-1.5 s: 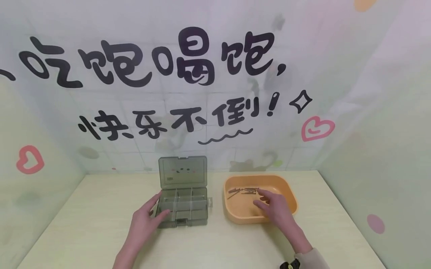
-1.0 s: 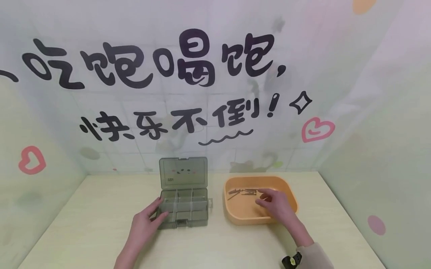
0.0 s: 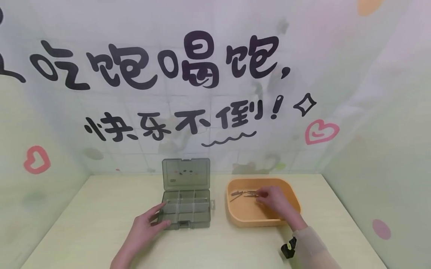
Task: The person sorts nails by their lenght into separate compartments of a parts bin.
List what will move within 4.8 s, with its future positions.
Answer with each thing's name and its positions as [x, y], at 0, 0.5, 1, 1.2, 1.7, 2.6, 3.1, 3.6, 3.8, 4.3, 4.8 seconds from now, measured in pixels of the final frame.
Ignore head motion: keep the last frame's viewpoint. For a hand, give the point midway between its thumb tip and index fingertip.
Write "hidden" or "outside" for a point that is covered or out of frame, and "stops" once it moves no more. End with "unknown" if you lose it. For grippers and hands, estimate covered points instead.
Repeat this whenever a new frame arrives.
thin metal nail: hidden hidden hidden hidden hidden [255, 193] [257, 192] [258, 186] [255, 184] [243, 183] [223, 187]
right hand: [250, 197] [250, 196] [249, 195] [250, 196] [251, 197] [251, 196] [252, 194] [250, 186] [248, 185] [236, 185] [220, 189]

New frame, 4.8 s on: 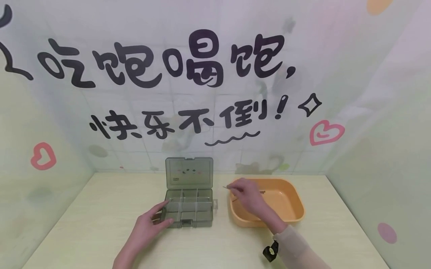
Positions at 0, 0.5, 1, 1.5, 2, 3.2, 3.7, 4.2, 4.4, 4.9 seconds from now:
thin metal nail: [226, 187] [212, 195] [203, 205] [204, 210] [204, 215] stops
right hand: [222, 189] [207, 197] [198, 206] [198, 208] [201, 205] [233, 191] [246, 192] [249, 193] stops

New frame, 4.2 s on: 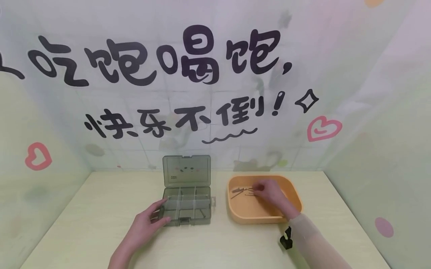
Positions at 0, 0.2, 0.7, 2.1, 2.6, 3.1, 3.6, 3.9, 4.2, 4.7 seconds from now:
thin metal nail: hidden hidden [252, 190] [252, 189] [246, 189] [236, 192] [224, 195] [215, 197] [209, 200] [205, 206]
right hand: [247, 190] [247, 192] [248, 192] [247, 191] [243, 190] [232, 191] [221, 196] [211, 198] [204, 201] [200, 206]

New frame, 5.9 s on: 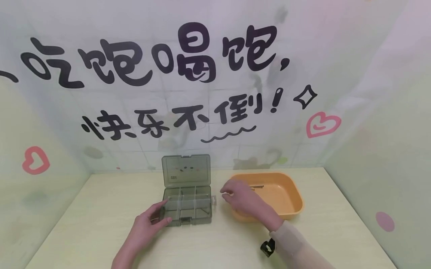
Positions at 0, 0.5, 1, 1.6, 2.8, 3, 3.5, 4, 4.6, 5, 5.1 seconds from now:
thin metal nail: hidden hidden hidden [249, 188] [249, 188] [249, 188] [250, 187] [246, 186] [235, 186] [224, 190] [222, 191]
right hand: [216, 195] [234, 187] [245, 186] [246, 189] [246, 190] [247, 190] [247, 190] [242, 188] [230, 187] [220, 191] [218, 193]

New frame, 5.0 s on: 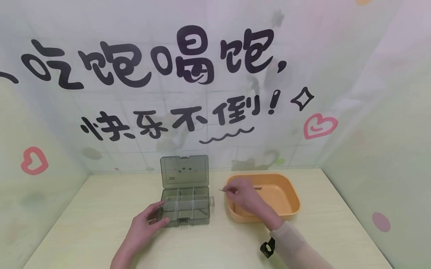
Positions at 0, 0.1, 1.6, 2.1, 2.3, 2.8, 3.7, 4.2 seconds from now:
thin metal nail: [222, 191] [220, 192] [200, 207] [203, 211] stops
right hand: [218, 192] [216, 193] [195, 206] [198, 203] [202, 201] [214, 192] [247, 187] [251, 187]

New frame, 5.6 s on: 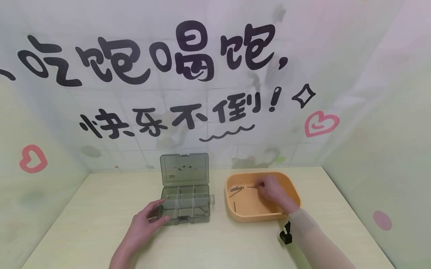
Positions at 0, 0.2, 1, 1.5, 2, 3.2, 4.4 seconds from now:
thin metal nail: [255, 186] [254, 183] [234, 179] [216, 184] [204, 194] [202, 200] [201, 211]
right hand: [251, 187] [249, 183] [229, 180] [213, 185] [200, 194] [197, 200] [226, 182]

